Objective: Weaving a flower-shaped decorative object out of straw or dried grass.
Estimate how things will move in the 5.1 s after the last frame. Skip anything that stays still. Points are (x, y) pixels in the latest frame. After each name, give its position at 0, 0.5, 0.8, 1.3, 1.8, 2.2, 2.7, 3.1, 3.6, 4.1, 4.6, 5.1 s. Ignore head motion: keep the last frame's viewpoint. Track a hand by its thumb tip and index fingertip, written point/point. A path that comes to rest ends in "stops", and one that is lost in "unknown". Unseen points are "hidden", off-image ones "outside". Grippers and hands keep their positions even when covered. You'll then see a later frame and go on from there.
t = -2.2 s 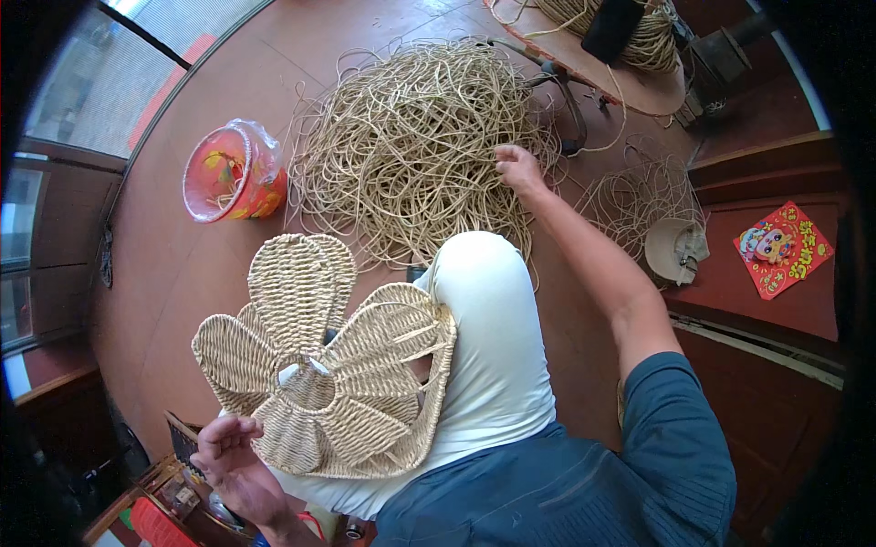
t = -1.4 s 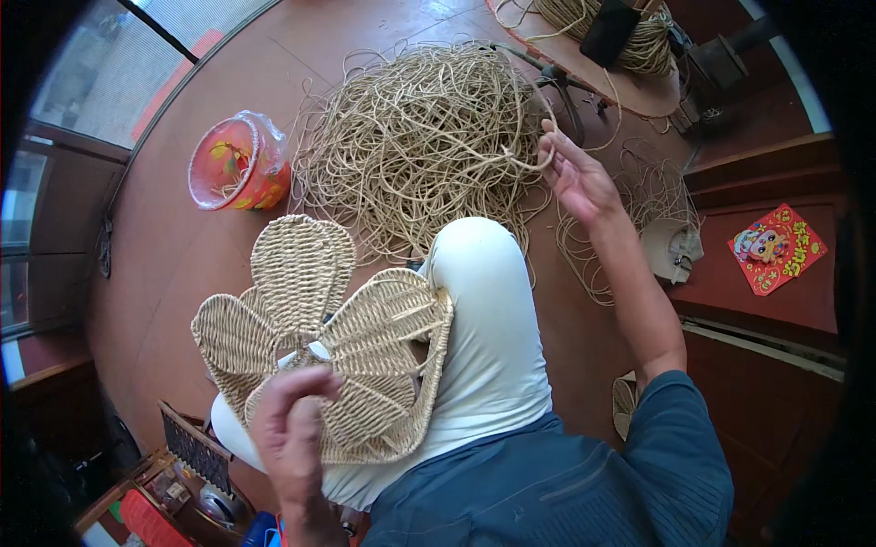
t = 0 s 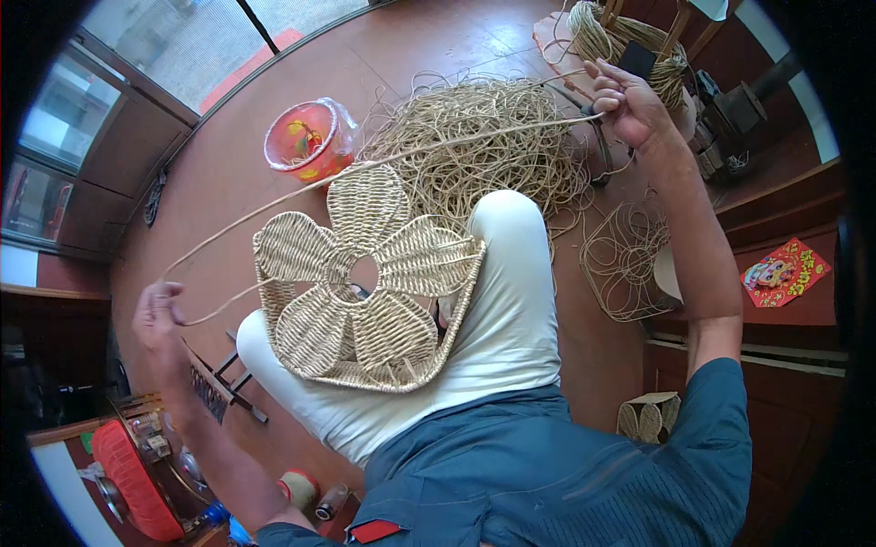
long straw cord: (376, 161) (365, 142) (449, 81) (354, 76) (330, 126) (280, 189) (497, 71) (393, 68) (223, 236) (240, 245) (237, 344) (161, 324)
left hand: (161, 286)/(177, 290) (91, 325)/(100, 319) (183, 148)/(203, 130) (233, 118)/(254, 122) (91, 248)/(101, 245) (124, 219)/(130, 220) (485, 136)/(459, 94) (258, 96)/(275, 110) (78, 212)/(82, 192) (51, 360)/(50, 346) (64, 409)/(64, 402) (71, 355)/(84, 359)
right hand: (601, 59)/(581, 61) (657, 62)/(642, 59) (531, 4)/(500, 3) (503, 35)/(487, 32) (580, 75)/(570, 74) (574, 61)/(568, 70) (492, 3)/(463, 4) (552, 33)/(546, 32) (606, 81)/(602, 81) (646, 118)/(640, 114) (586, 126)/(582, 124) (262, 311)/(242, 218)

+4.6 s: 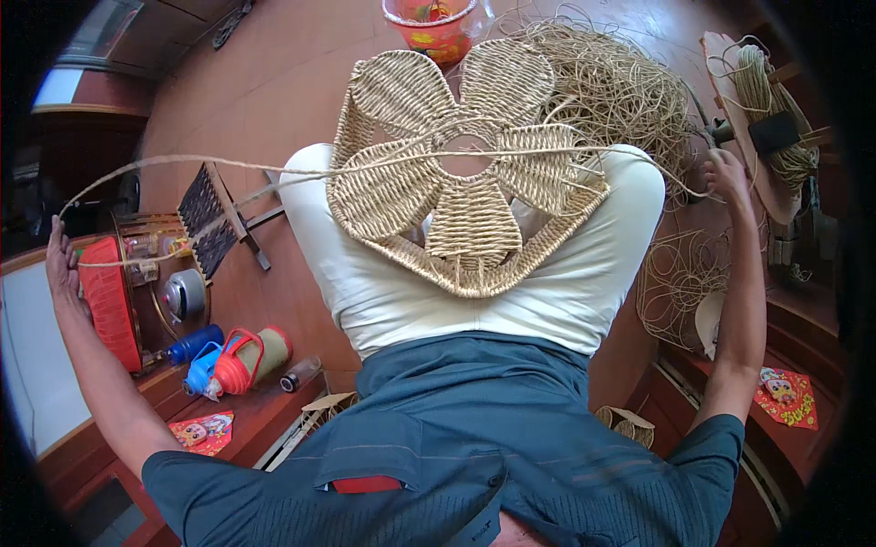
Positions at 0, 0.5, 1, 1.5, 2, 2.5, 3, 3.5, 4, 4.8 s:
long straw cord: (287, 171) (201, 123) (215, 100) outside outside outside (609, 22) outside outside (602, 78)
left hand: (56, 224)/(59, 216) (71, 149)/(85, 154) unknown
right hand: (714, 145)/(710, 140) (360, 131)/(378, 21) (186, 144)/(215, 186) outside outside/(718, 16) (712, 42)/(699, 58) outside/(602, 28) (664, 24)/(655, 51) (692, 56)/(684, 80) (624, 55)/(601, 77)

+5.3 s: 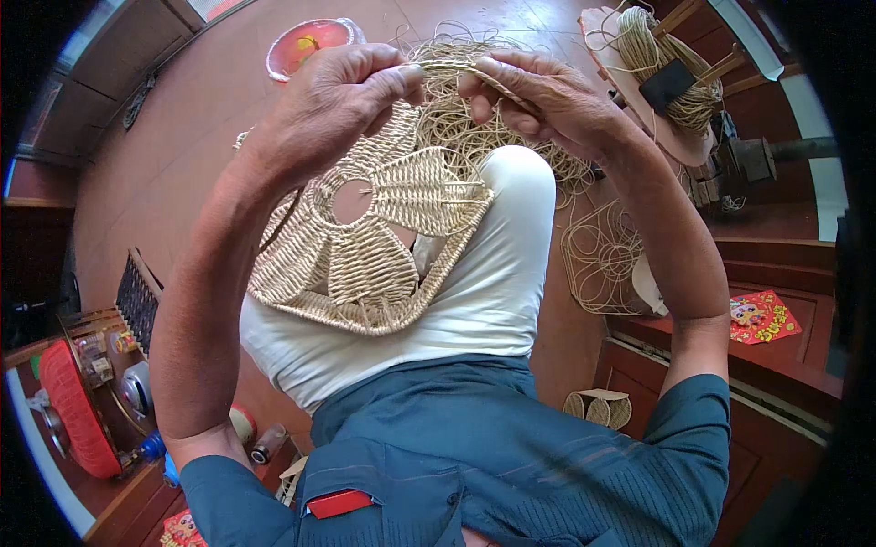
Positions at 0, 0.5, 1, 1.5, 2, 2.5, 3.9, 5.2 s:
long straw cord: (445, 66) (439, 80) (357, 20) (253, 108) (191, 196) (153, 280) (244, 292) (205, 312)
red-handled scissors: hidden hidden hidden hidden hidden hidden (341, 312) (204, 354)
left hand: (422, 71)/(420, 101) (401, 86)/(390, 96) (155, 106)/(150, 137) (69, 254)/(75, 273) (64, 364)/(74, 367) (152, 306)/(157, 293) (355, 316)/(344, 320) (215, 377)/(197, 369)
right hand: (486, 62)/(460, 88) (475, 77)/(455, 107) (618, 44)/(604, 47) (656, 94)/(651, 94) outside (192, 259)/(155, 215) (229, 242)/(240, 249) (231, 301)/(224, 292)

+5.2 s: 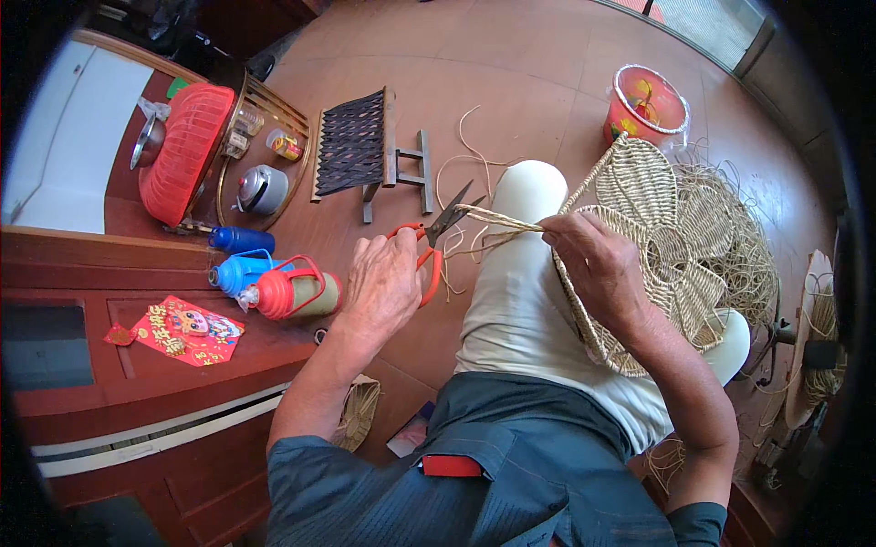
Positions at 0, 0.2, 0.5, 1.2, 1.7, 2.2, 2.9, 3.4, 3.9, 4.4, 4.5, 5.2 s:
flower-shaped woven straw basket: (650, 250) (650, 250) (650, 250) (650, 250) (650, 250) (650, 250) (650, 250) (650, 250) (650, 250) (650, 250) (644, 263) (640, 271)
long straw cord: (513, 222) (512, 222) (540, 206) (603, 191) (646, 154) (639, 150) (743, 301) (667, 330) (600, 342) (508, 266) (505, 270) (502, 317)
red-handled scissors: (431, 238) (429, 238) (426, 279) hidden hidden hidden hidden hidden hidden hidden hidden hidden
left hand: (418, 263)/(410, 242) (417, 263)/(407, 246) (423, 294)/(422, 299) (438, 253)/(437, 246) (463, 154)/(465, 158) (405, 117)/(414, 127) (329, 126)/(332, 116) (657, 335)/(668, 316) (586, 341)/(597, 331) (541, 324)/(541, 320) (539, 329)/(532, 328) (564, 352)/(559, 357)
right hand: (552, 242)/(551, 228) (551, 240)/(550, 229) (560, 217)/(559, 216) (653, 151)/(632, 153) (814, 204)/(803, 180) unknown

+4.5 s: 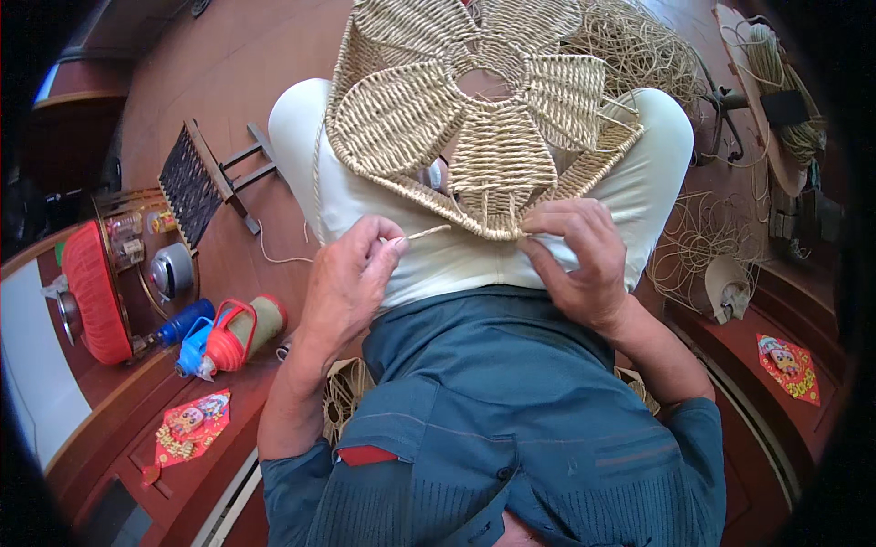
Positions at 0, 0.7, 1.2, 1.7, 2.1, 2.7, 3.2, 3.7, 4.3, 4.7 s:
long straw cord: (322, 212) (370, 250) (373, 244) (388, 245) (386, 246) (385, 245) (372, 243) (350, 228) (355, 220) (372, 209)
left hand: (397, 244)/(393, 246) (454, 245)/(457, 251) (451, 222)/(460, 221) (462, 229)/(469, 227) (465, 229)/(469, 224) (482, 208)/(479, 207) (486, 211)/(471, 206) (479, 212)/(466, 222) (473, 227)/(474, 212) (469, 210)/(460, 213)
right hand: (528, 240)/(533, 224) (495, 234)/(488, 214) (501, 202)/(500, 179) (499, 206)/(502, 185) (498, 206)/(504, 186) (503, 209)/(509, 187) (502, 213)/(506, 190) (502, 217)/(505, 193) (506, 218)/(490, 186) (501, 199)/(483, 175)

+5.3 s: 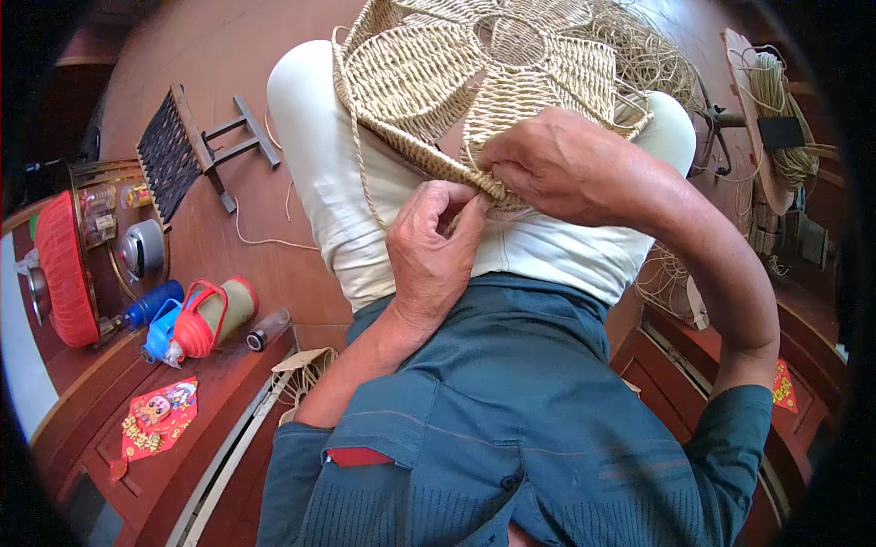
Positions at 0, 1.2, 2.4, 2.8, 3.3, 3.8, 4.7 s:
flower-shaped woven straw basket: (493, 75) (494, 65) (505, 67) (506, 68) (503, 69) (501, 72) (510, 67)
long straw cord: (365, 185) (363, 189) (561, 177) (521, 162) (521, 187) (561, 182) (574, 177)
left hand: (478, 199)/(470, 201) (472, 205)/(463, 203) (489, 193)/(498, 183) (507, 196)/(503, 190) (503, 227)/(507, 192) (506, 220)/(511, 186) (546, 184)/(553, 172)
right hand: (501, 168)/(503, 170) (502, 189)/(511, 181) (608, 166)/(599, 159) (562, 163)/(569, 161) (544, 191)/(538, 126) (557, 194)/(571, 158) (599, 185)/(603, 167)

